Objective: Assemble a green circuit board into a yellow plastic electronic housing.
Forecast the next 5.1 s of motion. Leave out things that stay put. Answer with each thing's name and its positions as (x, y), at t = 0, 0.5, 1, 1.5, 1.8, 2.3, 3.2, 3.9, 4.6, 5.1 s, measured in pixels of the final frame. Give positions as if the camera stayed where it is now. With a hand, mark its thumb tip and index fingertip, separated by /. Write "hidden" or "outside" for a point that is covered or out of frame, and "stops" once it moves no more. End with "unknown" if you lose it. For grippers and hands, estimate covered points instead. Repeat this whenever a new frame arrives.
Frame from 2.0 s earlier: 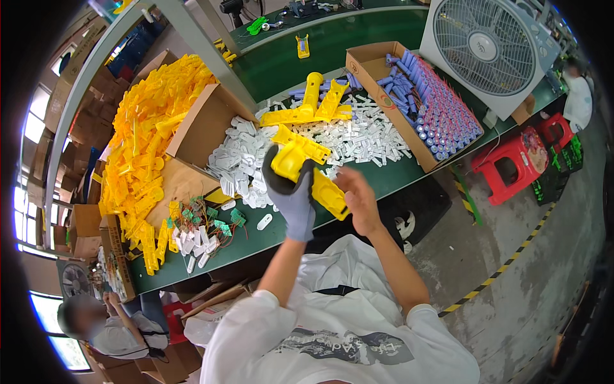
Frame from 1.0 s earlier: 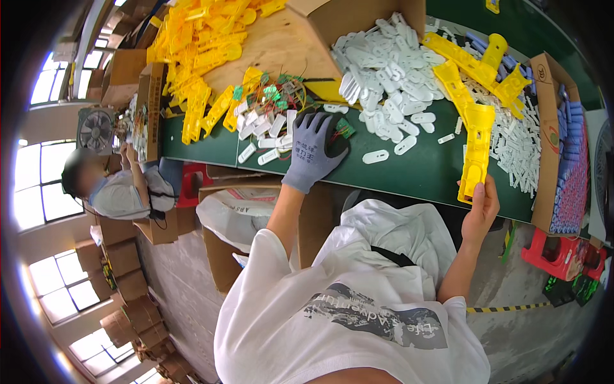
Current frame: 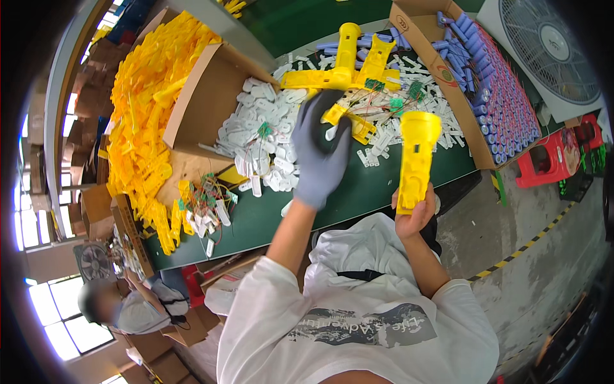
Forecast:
yellow plastic housing: (415, 161) (313, 177) (319, 180) (322, 163) (323, 164) (302, 187) (317, 173) (269, 162) (293, 154) (313, 148)
green circuit board with wires and white tab: (396, 106) (396, 106) hidden hidden hidden hidden (373, 191) (395, 182) (397, 192) (402, 198)
left hand: (346, 123)/(337, 96) (326, 198)/(310, 174) (339, 198)/(316, 176) (338, 173)/(322, 160) (341, 173)/(322, 160) (330, 188)/(297, 180) (335, 178)/(334, 162) (286, 162)/(271, 150) (302, 157)/(297, 148) (319, 153)/(318, 144)
right hand: (423, 202)/(408, 179) (339, 202)/(343, 193) (350, 120)/(347, 113) (452, 28)/(445, 24) (432, 21)/(431, 24) (365, 187)/(365, 180) (359, 180)/(369, 162) (375, 204)/(380, 167) (386, 208)/(398, 174) (387, 218)/(406, 193)

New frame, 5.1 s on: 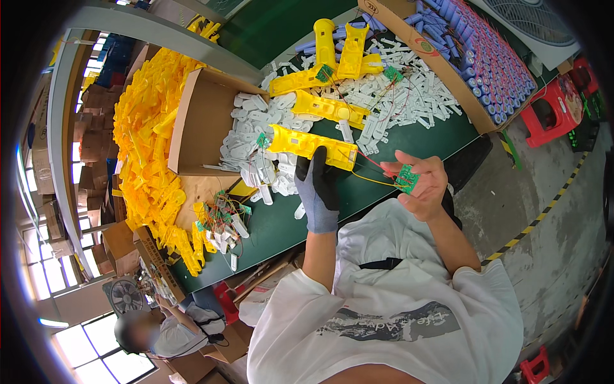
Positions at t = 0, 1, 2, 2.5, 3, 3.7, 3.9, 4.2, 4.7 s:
yellow plastic housing: (313, 147) (288, 153) (298, 148) (355, 172) (362, 173) (362, 173) (361, 175) (362, 176) (357, 178)
green circuit board with wires and white tab: (407, 179) (412, 175) (401, 180) (368, 160) (365, 163) (356, 159) stops
left hand: (320, 150)/(317, 141) (301, 153)/(289, 147) (312, 158)/(290, 146) (366, 189)/(348, 151) (348, 165)/(355, 153) (346, 166)/(356, 153) (346, 168)/(355, 156) (353, 168)/(357, 158) (348, 170)/(352, 160)
right hand: (397, 202)/(411, 173) (398, 188)/(404, 169) (402, 186)/(396, 169) (372, 158)/(367, 155) (366, 156)/(362, 148) (359, 155)/(359, 147) (357, 155)/(356, 147) (366, 151)/(364, 149) (362, 160)/(369, 163)

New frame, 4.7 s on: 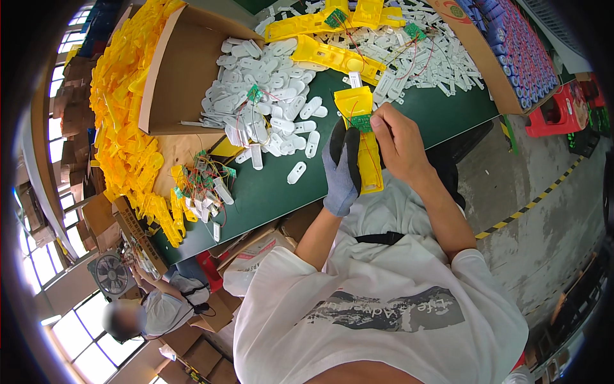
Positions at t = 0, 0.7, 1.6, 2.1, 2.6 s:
yellow plastic housing: (363, 140) (352, 133) (369, 142) (370, 148) (374, 144)
green circuit board with wires and white tab: (362, 123) (348, 126) hidden hidden hidden
left hand: (353, 131)/(357, 120) (347, 138)/(345, 118) (367, 156)/(368, 141) (355, 161)/(354, 149) (361, 158)/(363, 139)
right hand: (372, 120)/(378, 124) (384, 133)/(383, 120) (394, 155)/(393, 134) (406, 139)/(404, 120) (418, 109)/(421, 100)

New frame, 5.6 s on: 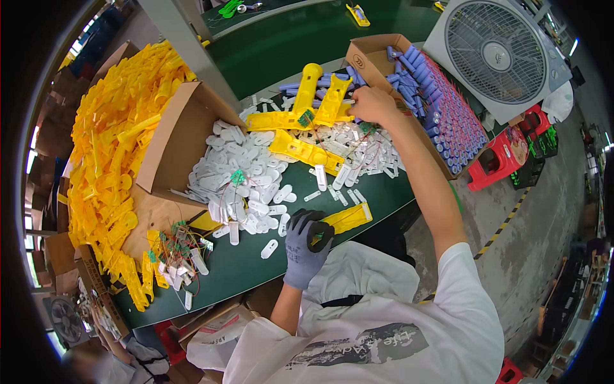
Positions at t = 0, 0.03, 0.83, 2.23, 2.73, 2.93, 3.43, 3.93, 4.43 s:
yellow plastic housing: (336, 223) (336, 223) (334, 224) (333, 223) (312, 236) (296, 237) (265, 258) (250, 263) (313, 234)
green circuit board with wires and white tab: hidden hidden hidden (322, 227) (306, 232) (289, 228) (254, 249) (238, 253) (310, 223)
purple cylindrical battery: hidden hidden (351, 124) (347, 218) (334, 243) (300, 247) (279, 276) (264, 279) (319, 258)
small white plastic strip: hidden hidden hidden hidden hidden hidden (283, 231) (272, 252) (329, 235)
left hand: (328, 236)/(325, 230) (329, 236)/(325, 229) (329, 232)/(325, 227) (327, 236)/(322, 221) (340, 262)/(297, 238) (312, 240)/(271, 216) (262, 255)/(243, 238) (242, 260)/(229, 246) (312, 229)/(310, 212)
right hand: (352, 112)/(358, 104) (350, 113)/(357, 105) (354, 133)/(355, 123) (353, 224)/(344, 219) (339, 256)/(335, 236) (329, 272)/(319, 250) (292, 240)/(283, 229) (280, 253)/(279, 245) (327, 235)/(325, 237)

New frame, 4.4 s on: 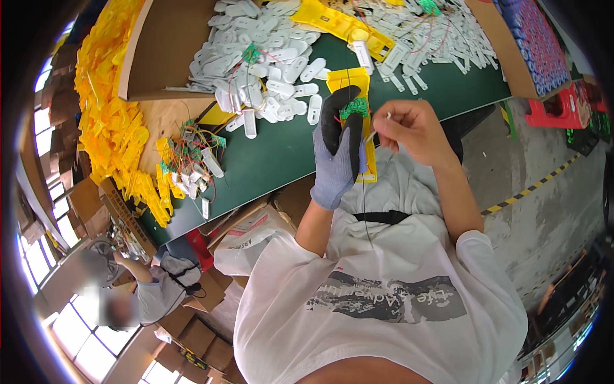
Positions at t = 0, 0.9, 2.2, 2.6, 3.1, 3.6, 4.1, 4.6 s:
yellow plastic housing: (357, 123) (353, 119) (359, 114) (377, 100) (382, 97) (367, 20) outside outside
green circuit board with wires and white tab: (354, 108) (352, 105) (365, 105) (385, 89) (391, 85) hidden hidden hidden
purple cylindrical battery: (362, 156) (360, 151) hidden hidden hidden (370, 35) hidden hidden
small white plastic strip: (378, 128) (376, 105) (373, 105) (392, 90) (396, 85) hidden hidden hidden
left hand: (356, 117)/(354, 94) (350, 109)/(349, 95) (357, 112)/(357, 94) (378, 96)/(375, 82) (385, 91)/(386, 77) outside unknown
right hand: (375, 127)/(373, 129) (366, 128)/(370, 101) (376, 120)/(370, 92) (393, 106)/(392, 77) (397, 100)/(397, 74) (433, 77)/(428, 62) (403, 108)/(401, 100) (409, 110)/(404, 103)

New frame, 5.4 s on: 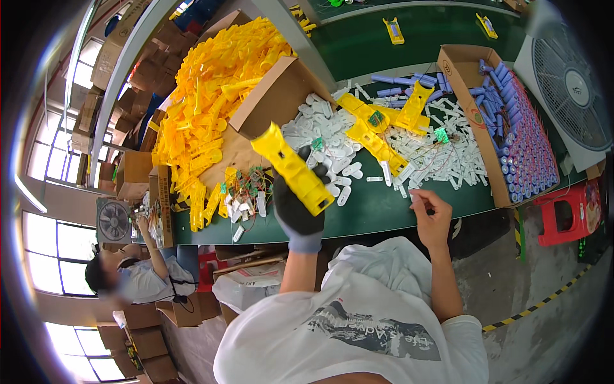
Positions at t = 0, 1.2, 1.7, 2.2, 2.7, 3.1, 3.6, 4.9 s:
yellow plastic housing: (293, 169) (288, 180) (316, 186) (334, 174) (288, 154) (286, 157) (311, 162) (370, 197)
green circuit board with wires and white tab: (318, 144) (356, 248) (364, 233) (371, 219) (377, 204) (387, 208) (392, 208) (382, 187)
left hand: (276, 178)/(284, 151) (307, 189)/(285, 177) (330, 195)/(314, 180) (343, 179)/(341, 165) (298, 155)/(289, 146) (296, 159)/(286, 151) (315, 164)/(311, 154) (366, 201)/(373, 177)
right hand: (414, 196)/(412, 192) (345, 198)/(347, 195) (364, 186)/(370, 176) (369, 180)/(372, 169) (370, 211)/(365, 181) (378, 222)/(376, 194) (387, 219)/(398, 202) (387, 178)/(389, 185)

